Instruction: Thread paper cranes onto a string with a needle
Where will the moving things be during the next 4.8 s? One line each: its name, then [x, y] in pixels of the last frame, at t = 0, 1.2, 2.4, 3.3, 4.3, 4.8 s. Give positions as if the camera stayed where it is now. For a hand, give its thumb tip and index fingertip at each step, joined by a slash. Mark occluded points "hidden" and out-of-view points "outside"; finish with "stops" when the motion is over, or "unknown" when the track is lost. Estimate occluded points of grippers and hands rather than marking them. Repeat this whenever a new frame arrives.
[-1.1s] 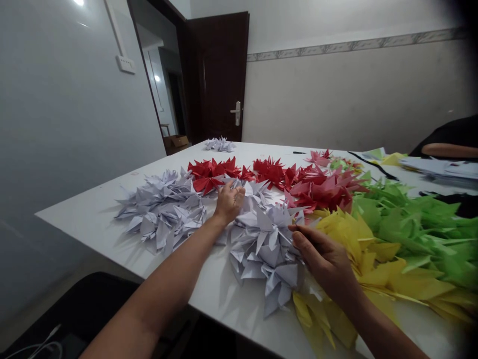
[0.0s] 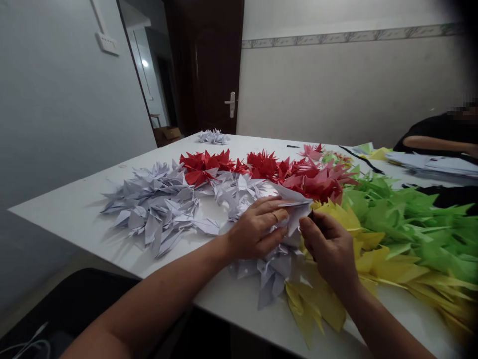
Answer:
black-handled needle tool: [313, 217] [304, 222] [299, 227] [299, 229] [298, 225] [305, 225]
white paper crane: [294, 207] [282, 213] [267, 211] hidden hidden hidden
white paper crane: hidden hidden hidden hidden [281, 201] [293, 212]
left hand: [285, 231]/[300, 215] [271, 213]/[271, 187] [266, 205]/[261, 188] [219, 195]/[221, 193] [266, 211]/[279, 200] [276, 221]/[292, 221]
right hand: [300, 219]/[299, 218] [297, 225]/[290, 215] [288, 227]/[283, 220] [287, 227]/[283, 219] [288, 229]/[288, 219] [289, 224]/[286, 222]

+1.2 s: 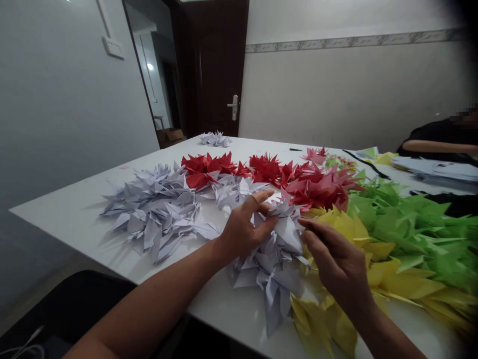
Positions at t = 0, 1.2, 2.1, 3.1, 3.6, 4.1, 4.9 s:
black-handled needle tool: [309, 230] [305, 235] [304, 238] [303, 234] [311, 234] [296, 232] [295, 236]
white paper crane: [286, 220] [271, 217] hidden hidden hidden hidden hidden
white paper crane: hidden hidden hidden [285, 208] [298, 221] [276, 205] [277, 207]
left hand: [275, 220]/[275, 193] [269, 211]/[265, 193] [221, 199]/[223, 196] [269, 218]/[283, 207] [280, 230]/[297, 230] [277, 208]/[264, 193] [278, 213]/[269, 199]
right hand: [302, 234]/[295, 223] [292, 236]/[287, 227] [292, 236]/[287, 226] [293, 238]/[292, 227] [294, 232]/[290, 230] [291, 236]/[291, 228] [288, 239]/[288, 230]

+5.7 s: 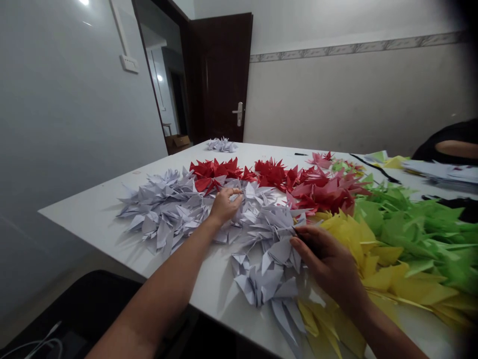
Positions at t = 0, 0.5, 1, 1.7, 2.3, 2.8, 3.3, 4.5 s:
black-handled needle tool: [302, 236] [302, 239] [302, 237] [315, 230] [313, 229] [307, 242] [302, 241] [299, 238]
white paper crane: hidden hidden hidden [266, 193] [284, 207] [292, 220] [293, 220] [281, 204]
left hand: [241, 196]/[242, 192] [236, 209]/[246, 201] [237, 209]/[245, 203] [256, 189]/[260, 189] [273, 214]/[275, 202] [277, 222]/[283, 213] [280, 224]/[286, 216] [276, 207]/[271, 200]
right hand: [294, 241]/[295, 232] [293, 241]/[294, 232] [291, 242]/[292, 233] [306, 235]/[307, 224] [312, 235]/[307, 224] [296, 245]/[292, 231] stops

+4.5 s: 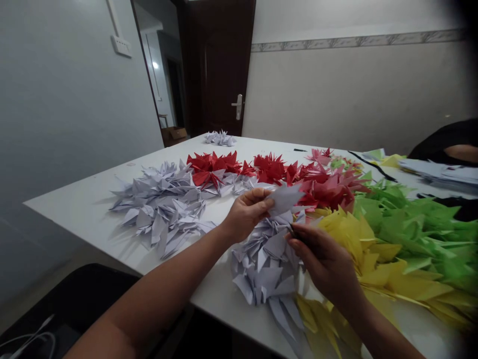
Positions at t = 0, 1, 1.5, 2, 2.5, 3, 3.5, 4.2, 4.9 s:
black-handled needle tool: [300, 235] [297, 235] [296, 237] [298, 238] [303, 238] [312, 235] [312, 233] [316, 222] [315, 227]
white paper crane: [283, 200] [267, 190] hidden hidden hidden hidden hidden hidden hidden
white paper crane: hidden hidden hidden hidden [244, 192] [296, 219] [302, 216] [287, 202] hidden
left hand: [278, 203]/[273, 195] [274, 200]/[271, 191] [231, 186]/[229, 183] [225, 188]/[226, 194] [242, 185]/[243, 170] [286, 222]/[306, 205] [290, 227]/[311, 213] [282, 206]/[271, 191] [242, 193]/[243, 179]
right hand: [292, 242]/[290, 227] [293, 241]/[291, 228] [290, 243]/[290, 230] [290, 242]/[289, 231] [292, 240]/[291, 228] [301, 238]/[301, 225] [300, 234]/[298, 230] [308, 229]/[307, 218] [308, 232]/[308, 220]

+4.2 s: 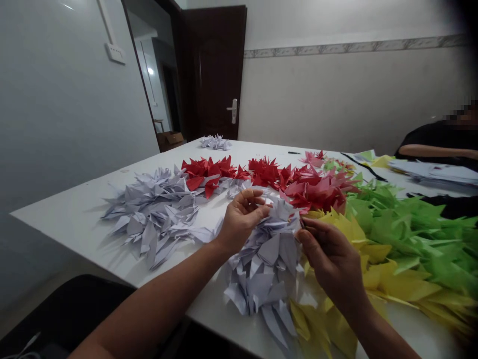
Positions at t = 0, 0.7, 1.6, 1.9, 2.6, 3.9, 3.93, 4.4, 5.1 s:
black-handled needle tool: [308, 228] [306, 233] [303, 236] [305, 237] [305, 231] [301, 237] stops
left hand: [274, 213]/[263, 198] [236, 199]/[238, 185] [272, 219]/[282, 209] [277, 225]/[292, 216] [274, 208]/[274, 204] [258, 199]/[252, 185] [259, 199]/[252, 185] [256, 197]/[255, 197] [259, 202]/[257, 199]
right hand: [299, 236]/[299, 224] [300, 239]/[300, 227] [296, 243]/[294, 226] [292, 239]/[289, 229] [299, 237]/[298, 222] [291, 238]/[288, 225] stops

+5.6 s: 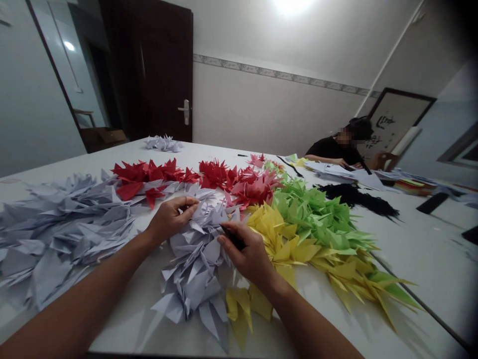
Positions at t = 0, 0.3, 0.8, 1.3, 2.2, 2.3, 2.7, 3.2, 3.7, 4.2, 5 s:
black-handled needle tool: [232, 236] [232, 236] [231, 238] [232, 236] [233, 240] [235, 235] [245, 223] [240, 226] [240, 225] [235, 232] [233, 236]
white paper crane: hidden hidden hidden hidden hidden [192, 188] [213, 193] [225, 219] [216, 212] [216, 214] [219, 217]
left hand: [200, 207]/[201, 204] [199, 207]/[200, 205] [198, 208]/[200, 206] [191, 201]/[193, 195] [187, 203]/[196, 199] [188, 190]/[193, 187] [206, 196]/[207, 185] [216, 220]/[222, 216] [214, 212]/[214, 210] [216, 212]/[215, 212] [218, 220]/[219, 221]
right hand: [222, 239]/[220, 227] [222, 239]/[220, 228] [221, 241]/[220, 230] [223, 240]/[221, 229] [222, 242]/[221, 231] [224, 240]/[223, 229] [239, 229]/[240, 216] [233, 231]/[233, 219] [233, 230]/[233, 218] [229, 239]/[227, 225] [225, 238]/[221, 229]

